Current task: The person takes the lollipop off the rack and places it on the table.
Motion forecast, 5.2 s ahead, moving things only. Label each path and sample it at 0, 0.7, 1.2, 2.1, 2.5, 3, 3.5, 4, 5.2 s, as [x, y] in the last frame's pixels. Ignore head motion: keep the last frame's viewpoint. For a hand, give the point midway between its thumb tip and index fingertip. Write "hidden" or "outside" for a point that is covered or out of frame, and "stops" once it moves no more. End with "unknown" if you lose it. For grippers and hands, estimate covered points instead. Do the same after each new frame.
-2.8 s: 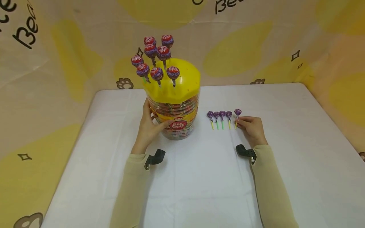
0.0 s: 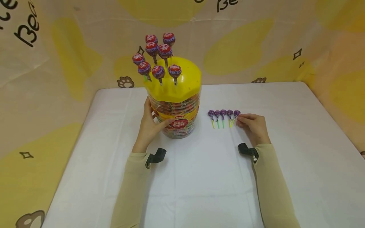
purple-wrapped lollipop: [175, 73] [175, 73] [175, 73] [175, 73] [174, 74] [176, 71] [176, 64] [196, 74] [243, 98]
right hand: [235, 117] [226, 104] [202, 93] [175, 83] [173, 82] [174, 79] [174, 73] [190, 82] [238, 105]

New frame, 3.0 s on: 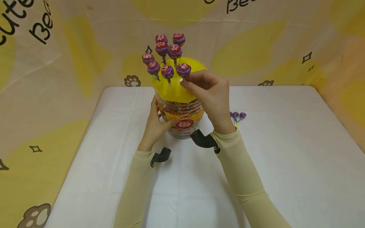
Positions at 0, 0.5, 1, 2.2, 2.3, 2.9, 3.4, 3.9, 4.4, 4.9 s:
purple-wrapped lollipop: [184, 72] [184, 65] [204, 75] [250, 100] [252, 102] [255, 110] [253, 116] [250, 117] stops
right hand: [182, 79] [182, 73] [198, 82] [245, 108] [247, 109] [250, 115] [249, 120] stops

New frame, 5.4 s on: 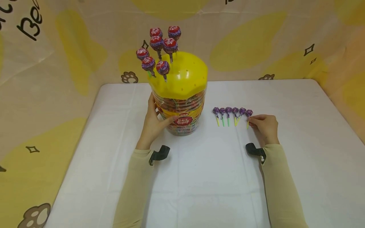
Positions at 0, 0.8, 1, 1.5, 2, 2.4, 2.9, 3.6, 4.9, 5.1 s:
purple-wrapped lollipop: [174, 34] [174, 34] [174, 34] [174, 34] [174, 34] [174, 34] [174, 34] [175, 34] [199, 35] [208, 43]
right hand: [248, 118] [249, 113] [249, 111] [239, 96] [205, 67] [186, 55] [177, 47] [174, 46] [190, 48] [199, 56]

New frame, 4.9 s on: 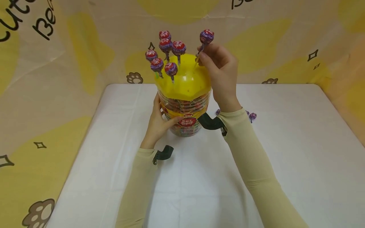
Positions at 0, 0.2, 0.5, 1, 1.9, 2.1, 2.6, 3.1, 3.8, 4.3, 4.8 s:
purple-wrapped lollipop: [206, 38] [215, 46] [228, 64] [232, 91] [228, 117] [224, 125] [223, 131] stops
right hand: [198, 51] [207, 58] [220, 75] [227, 100] [227, 125] [225, 132] [225, 137] [226, 137] [227, 138] [228, 131] [222, 111]

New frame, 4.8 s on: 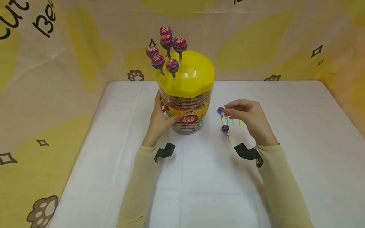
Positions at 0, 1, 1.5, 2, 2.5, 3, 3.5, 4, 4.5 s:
purple-wrapped lollipop: [180, 46] [180, 46] [180, 46] [180, 46] [183, 44] [188, 38] [212, 54] [228, 76] [232, 97]
right hand: [224, 109] [191, 67] [179, 59] [178, 58] [179, 57] [183, 53] [204, 66] [220, 86] [227, 106]

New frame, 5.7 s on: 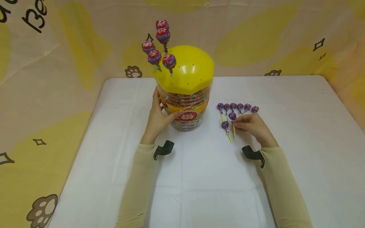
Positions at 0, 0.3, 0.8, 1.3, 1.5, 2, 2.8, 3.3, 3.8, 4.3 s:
right hand: [232, 124] [233, 128] [233, 129] [234, 129] [235, 129] [235, 129] [226, 105] [199, 82] [171, 62] [169, 60]

